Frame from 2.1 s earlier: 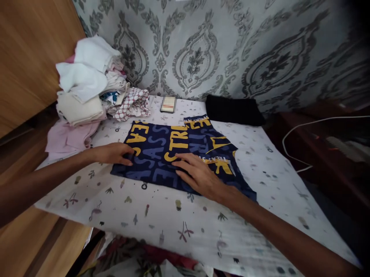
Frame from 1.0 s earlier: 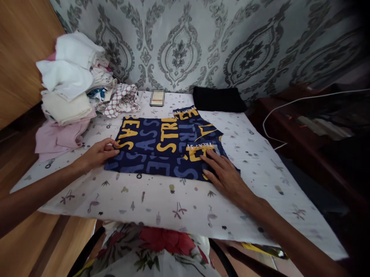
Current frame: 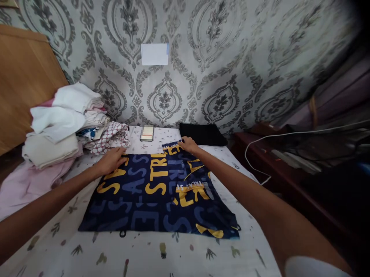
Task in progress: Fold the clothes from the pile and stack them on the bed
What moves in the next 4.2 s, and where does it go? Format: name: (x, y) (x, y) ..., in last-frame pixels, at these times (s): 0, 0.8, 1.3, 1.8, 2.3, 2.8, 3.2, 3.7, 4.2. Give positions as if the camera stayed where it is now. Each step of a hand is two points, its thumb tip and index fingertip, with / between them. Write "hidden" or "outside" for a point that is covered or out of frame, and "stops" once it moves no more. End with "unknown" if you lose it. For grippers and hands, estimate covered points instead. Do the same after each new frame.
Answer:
navy shirt with yellow lettering: (159, 189) (157, 192) (155, 195) (159, 194) (159, 193) (159, 192) (158, 193) (161, 193) (161, 193)
left hand: (127, 159)/(128, 153) (113, 164)/(114, 166) (113, 175)/(112, 176) (115, 160)/(113, 160) (118, 168)/(115, 166) (113, 163)/(114, 161) (111, 164)/(117, 160) (151, 199)/(152, 197) (150, 221)/(152, 213)
right hand: (178, 143)/(180, 140) (194, 155)/(196, 156) (205, 197)/(197, 197) (191, 170)/(187, 163) (189, 174)/(187, 165) (182, 176)/(181, 165) (181, 175)/(180, 165) (169, 185)/(165, 173) (173, 186)/(171, 175)

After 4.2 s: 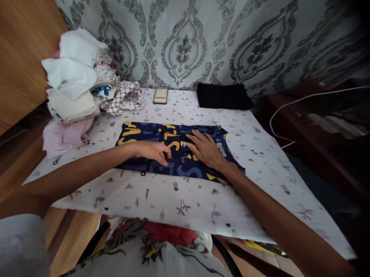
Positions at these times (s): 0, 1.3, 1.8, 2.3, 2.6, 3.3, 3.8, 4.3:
navy shirt with yellow lettering: (176, 148) (170, 150) (172, 149) (168, 152) (172, 151) (173, 152) (173, 151) (167, 151)
left hand: (167, 166)/(168, 162) (117, 160)/(117, 157) (120, 162)/(119, 159) unknown
right hand: (187, 144)/(185, 136) (232, 171)/(233, 173) (234, 173)/(238, 177) (237, 176)/(238, 175) (198, 160)/(197, 143) (182, 136)/(184, 126) (114, 184)/(118, 174) (207, 146)/(207, 140)

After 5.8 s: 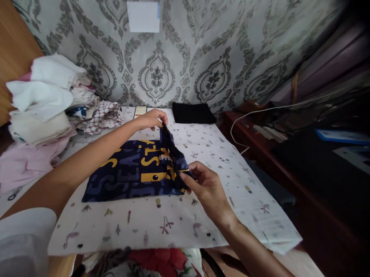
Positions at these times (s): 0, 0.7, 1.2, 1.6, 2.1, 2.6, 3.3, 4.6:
navy shirt with yellow lettering: (145, 168) (133, 165) (133, 168) (132, 169) (131, 168) (103, 164) (107, 165) (108, 166)
left hand: (164, 128)/(166, 125) (142, 140)/(145, 139) (167, 151)/(172, 142) (162, 134)/(168, 131) (157, 138)/(162, 140) (109, 133)/(114, 131) (101, 139)/(110, 135) (114, 146)/(114, 141)
right hand: (179, 172)/(186, 177) (149, 187)/(147, 184) (147, 188)/(145, 172) (170, 180)/(171, 169) (170, 184)/(175, 189) (125, 189)/(118, 189) (78, 201)/(83, 199) (124, 187)/(131, 184)

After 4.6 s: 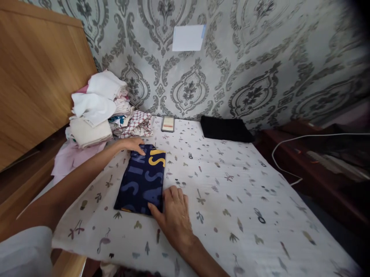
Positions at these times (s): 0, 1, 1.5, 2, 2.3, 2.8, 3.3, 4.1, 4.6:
navy shirt with yellow lettering: (143, 178) (196, 167) (236, 120) (231, 126) (231, 119) (229, 123) stops
white tank top with black text: (94, 108) (94, 108) (94, 108) (94, 108) (94, 108) (94, 108) (94, 108) (77, 87) (175, 170)
left hand: (143, 155)/(143, 150) (173, 157)/(171, 151) (222, 126)/(217, 119) (220, 126)/(217, 121) (219, 122)/(216, 117) (212, 130)/(206, 127) (158, 129)/(161, 125) (76, 84)/(79, 90) (161, 150)/(159, 151)
right hand: (153, 201)/(159, 199) (221, 172)/(217, 167) (258, 115)/(257, 115) (250, 123)/(252, 122) (248, 118)/(251, 117) (222, 128)/(218, 123) (208, 147)/(203, 143) (194, 166)/(189, 161) (203, 159)/(190, 160)

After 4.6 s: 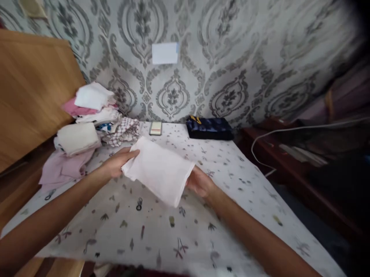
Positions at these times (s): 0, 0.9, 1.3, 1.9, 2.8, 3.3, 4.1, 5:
white tank top with black text: (159, 169) (149, 179) (159, 175) (160, 180) (174, 178) (172, 179) (160, 196) (175, 183)
left hand: (142, 151)/(142, 152) (130, 165)/(133, 166) (127, 168)/(130, 161) (150, 186)/(148, 182) (153, 170)/(150, 169) (147, 183)/(139, 183) (128, 194)/(129, 190) (127, 138)/(125, 133)
right hand: (180, 157)/(171, 159) (155, 201)/(154, 201) (187, 166)/(187, 169) (180, 201)/(176, 184) (191, 150)/(191, 151) (204, 191)/(211, 199) (182, 171)/(176, 170) (235, 143)/(237, 145)

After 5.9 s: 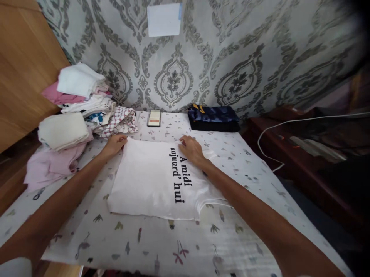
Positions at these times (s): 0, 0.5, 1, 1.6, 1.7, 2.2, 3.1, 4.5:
white tank top with black text: (164, 178) (162, 180) (156, 181) (163, 182) stops
left hand: (129, 140)/(127, 141) (125, 180)/(123, 179) unknown
right hand: (181, 144)/(179, 142) (220, 186)/(223, 187) (232, 200)/(229, 197) (215, 151)/(214, 154) (216, 152)/(215, 154) (177, 155)/(174, 148) (157, 267)/(146, 231) (237, 204)/(239, 209)

